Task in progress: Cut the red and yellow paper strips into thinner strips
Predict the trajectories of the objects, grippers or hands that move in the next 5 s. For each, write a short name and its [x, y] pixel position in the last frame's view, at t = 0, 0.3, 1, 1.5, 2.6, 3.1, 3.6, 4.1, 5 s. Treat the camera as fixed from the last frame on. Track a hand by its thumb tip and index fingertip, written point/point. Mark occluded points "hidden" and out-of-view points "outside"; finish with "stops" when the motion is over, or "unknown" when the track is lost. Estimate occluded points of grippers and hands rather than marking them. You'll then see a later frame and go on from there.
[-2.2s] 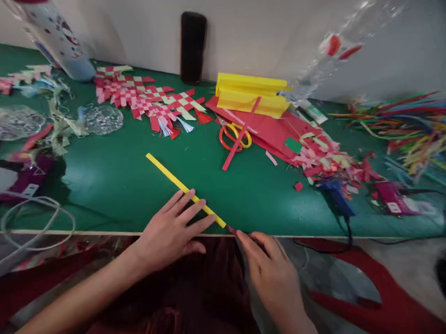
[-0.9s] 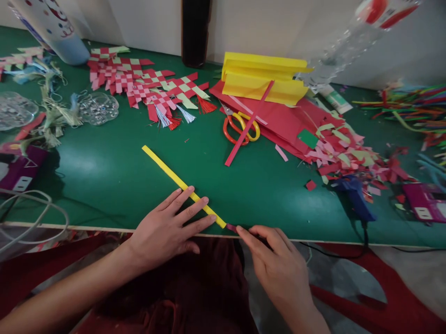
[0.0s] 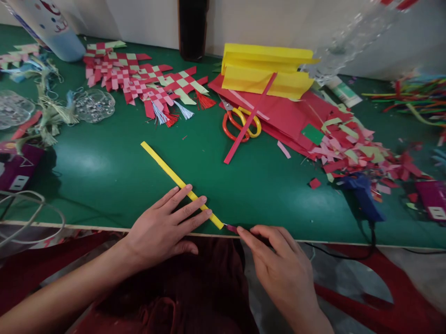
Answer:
purple craft knife: [234, 229] [235, 229] [235, 226] [232, 224] [227, 226] [228, 226] [226, 225] [227, 223] [223, 220]
left hand: [199, 251]/[211, 213] [200, 251]/[211, 213] [199, 252]/[211, 213] [199, 253]/[210, 213] [201, 261]/[212, 214] stops
right hand: [254, 237]/[237, 228] [254, 236]/[237, 227] [253, 233]/[236, 224] [250, 229]/[235, 222] [245, 233]/[230, 225] [245, 232]/[230, 224] [244, 231]/[229, 223] [244, 228]/[230, 221] [240, 226]/[226, 219]

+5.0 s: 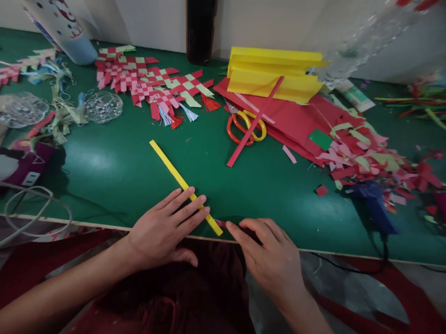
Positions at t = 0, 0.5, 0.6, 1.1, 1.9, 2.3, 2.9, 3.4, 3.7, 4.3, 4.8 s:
purple craft knife: [224, 225] [223, 222] [227, 221] [223, 219] [221, 217] [218, 215] [219, 212] [216, 213] [216, 212] [219, 210] [215, 207]
left hand: [199, 267]/[209, 211] [198, 266]/[209, 210] [198, 266]/[209, 210] [199, 267]/[209, 210] [195, 252]/[203, 200] unknown
right hand: [241, 231]/[227, 223] [241, 228]/[226, 220] [243, 228]/[228, 220] [240, 224]/[226, 217] [237, 223]/[223, 215] [236, 221]/[222, 213] [235, 216]/[221, 211] [234, 219]/[219, 211] [233, 217]/[219, 211] [236, 214]/[221, 210] [231, 211]/[217, 206]

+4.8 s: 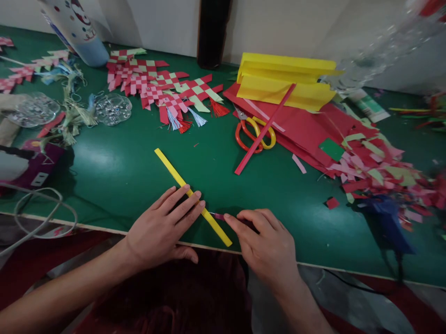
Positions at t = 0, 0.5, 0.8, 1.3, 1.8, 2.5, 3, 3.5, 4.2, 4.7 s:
yellow paper strip: [191, 194] [193, 205] [193, 204] [193, 205] [193, 205] [199, 213] stops
purple craft knife: [221, 216] [221, 225] [220, 223] [221, 221] [220, 219] [216, 221] [213, 218] [215, 215] [212, 222] [212, 220]
left hand: [201, 260]/[205, 204] [197, 256]/[202, 208] [196, 257]/[201, 208] [196, 255]/[202, 208] [197, 257]/[202, 208] [198, 258]/[199, 204] [197, 259]/[199, 205] [198, 259]/[199, 204] [187, 254]/[191, 201] [187, 254]/[190, 201]
right hand: [237, 221]/[224, 215] [239, 231]/[225, 222] [236, 229]/[223, 223] [240, 226]/[225, 220] [236, 223]/[223, 217] [233, 224]/[219, 218] [232, 221]/[218, 217] [233, 218]/[218, 213] [230, 225]/[217, 219] [232, 224]/[217, 219]

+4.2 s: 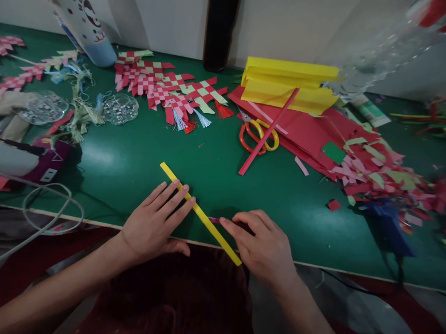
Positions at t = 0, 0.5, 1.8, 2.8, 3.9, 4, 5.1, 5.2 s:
yellow paper strip: [201, 213] [201, 214] [201, 213] [203, 219] [204, 223] [205, 223] [207, 226] [207, 227]
purple craft knife: [217, 221] [216, 220] [214, 213] [211, 213] [207, 214] [209, 213] stops
right hand: [234, 224]/[221, 219] [236, 223]/[221, 218] [231, 217]/[218, 212] [227, 217]/[214, 212] [225, 218]/[212, 211] [226, 217]/[212, 210] [228, 219]/[214, 213] [228, 219]/[214, 213]

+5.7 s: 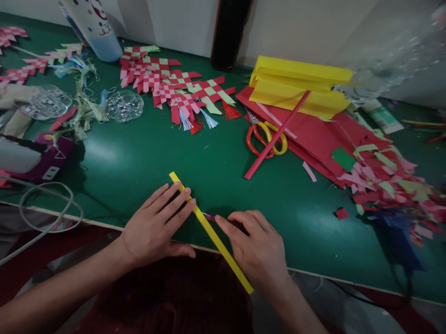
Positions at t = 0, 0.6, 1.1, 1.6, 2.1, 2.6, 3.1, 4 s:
yellow paper strip: [211, 232] [212, 231] [211, 234] [218, 239] [218, 240] [218, 239] [219, 240] hidden

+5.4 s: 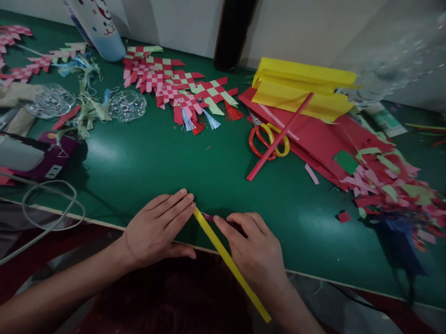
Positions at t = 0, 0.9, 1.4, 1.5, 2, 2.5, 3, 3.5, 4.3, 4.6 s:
yellow paper strip: [228, 259] [226, 255] [227, 253] [227, 253] [229, 256] [228, 255] [228, 255] [217, 257] stops
purple craft knife: [210, 218] [209, 215] [207, 212] [206, 210] [205, 209] [204, 205] [204, 206] [209, 206] stops
right hand: [229, 227]/[215, 216] [227, 223]/[213, 213] [224, 221]/[211, 210] [226, 219]/[211, 209] [225, 219]/[208, 206] [222, 216]/[208, 205] [221, 216]/[208, 205] [226, 214]/[212, 206] stops

